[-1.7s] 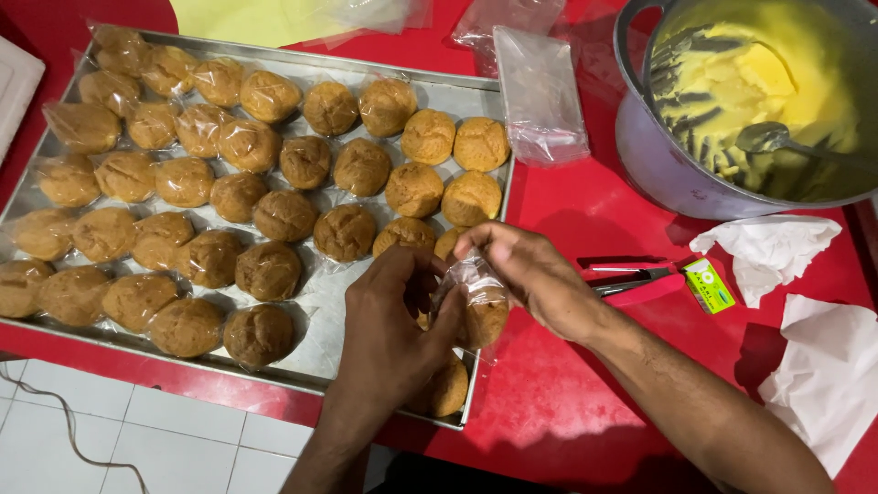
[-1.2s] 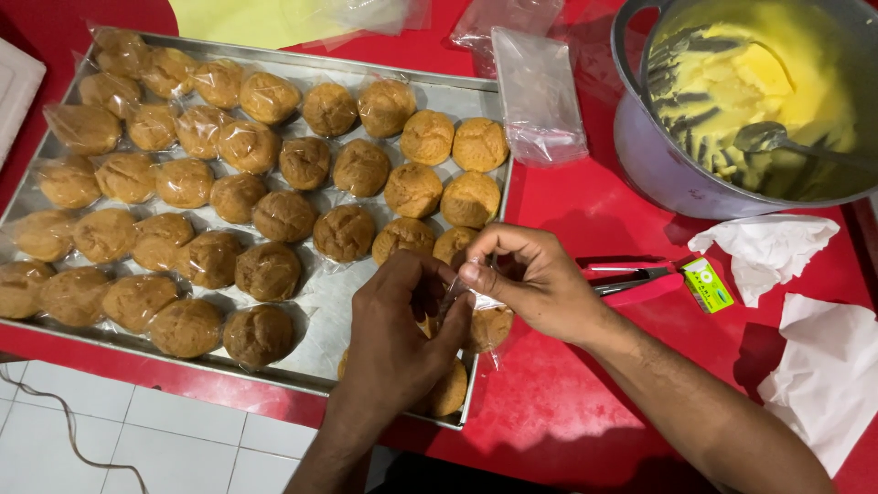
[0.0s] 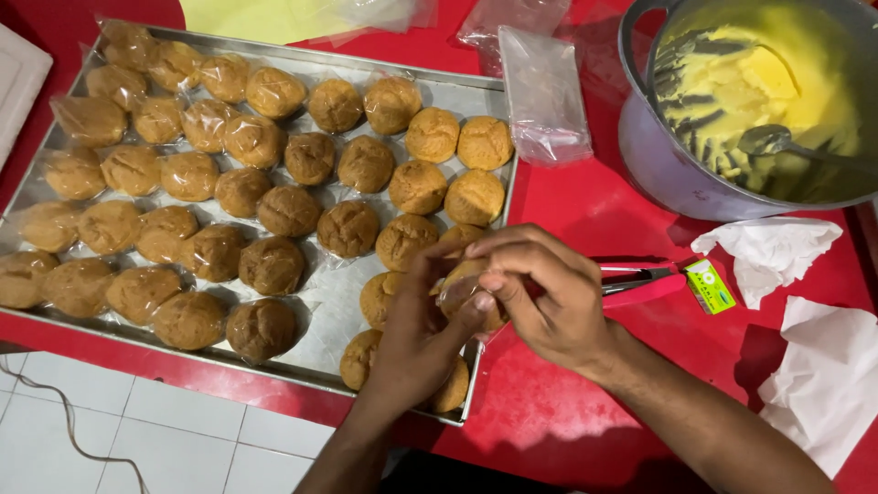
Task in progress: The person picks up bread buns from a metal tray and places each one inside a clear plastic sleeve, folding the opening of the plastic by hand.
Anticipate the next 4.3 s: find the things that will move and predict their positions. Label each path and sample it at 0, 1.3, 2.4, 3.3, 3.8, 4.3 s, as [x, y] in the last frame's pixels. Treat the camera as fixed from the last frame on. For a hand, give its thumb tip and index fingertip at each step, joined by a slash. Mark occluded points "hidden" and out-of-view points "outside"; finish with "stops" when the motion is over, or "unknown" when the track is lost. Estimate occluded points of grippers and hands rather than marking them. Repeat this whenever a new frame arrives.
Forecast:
bread bun in clear plastic sleeve: [469, 292] [435, 278] [452, 291] [441, 289] [441, 287] [441, 274]
left hand: [488, 298]/[471, 244] [420, 317]/[392, 281] [406, 298]/[410, 275] [440, 315]/[437, 296] [431, 294]/[438, 279] [396, 279]/[429, 272]
right hand: [484, 278]/[488, 269] [497, 278]/[481, 256] [498, 292]/[479, 286] [476, 285]/[468, 273] [475, 282]/[469, 274] [479, 269]/[482, 267]

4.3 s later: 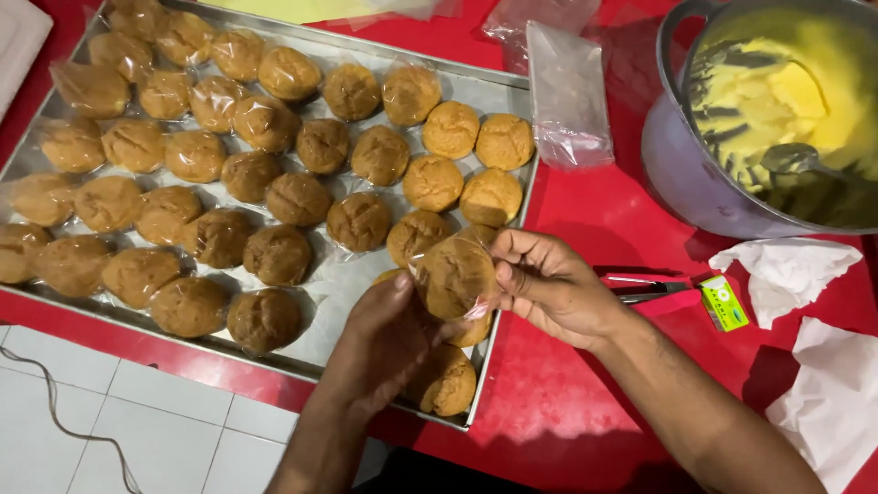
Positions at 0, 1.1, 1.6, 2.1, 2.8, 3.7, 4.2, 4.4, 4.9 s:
bread bun in clear plastic sleeve: [456, 277] [458, 280] [447, 274] [462, 290] [472, 297] [491, 322] [499, 323] [506, 327] [513, 338]
pink stapler: [648, 290] [648, 290] [648, 290] [648, 290] [648, 290] [596, 357] [593, 349] [592, 351] [588, 360]
left hand: [410, 281]/[443, 275] [426, 262]/[447, 264] [417, 257]/[435, 254] [467, 336]/[464, 270] [443, 275]/[476, 255] [465, 302]/[491, 294] [475, 306]/[493, 298] [487, 310]/[512, 301] [500, 317]/[529, 315]
right hand: [495, 274]/[498, 273] [502, 261]/[502, 236] [503, 280]/[498, 239] [506, 277]/[515, 233] [659, 347]/[634, 260] [591, 357]/[564, 374] [574, 353]/[566, 370] [574, 353]/[570, 373] [568, 367]/[551, 362]

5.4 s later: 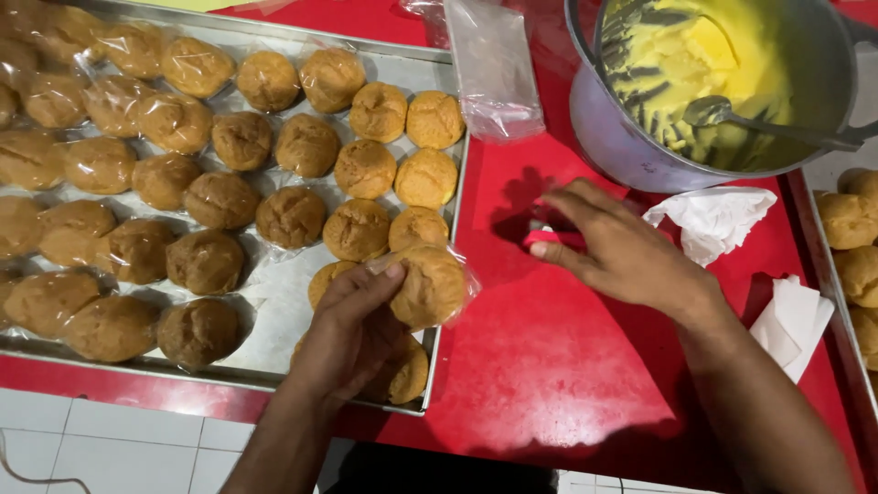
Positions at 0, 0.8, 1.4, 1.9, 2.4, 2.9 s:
bread bun in clear plastic sleeve: [427, 285] [430, 284] [430, 283] [403, 291] [236, 329] [257, 306]
pink stapler: [560, 239] [569, 213] stops
left hand: [403, 260]/[428, 276] [377, 303]/[384, 248] [357, 279]/[366, 280] [360, 330]/[361, 263] [242, 356]/[210, 305] [275, 353]/[233, 312]
right hand: [533, 251]/[537, 208] [482, 267]/[475, 280] [486, 266]/[468, 269] [465, 276]/[457, 279] [276, 375]/[218, 303] [283, 311]/[246, 286]

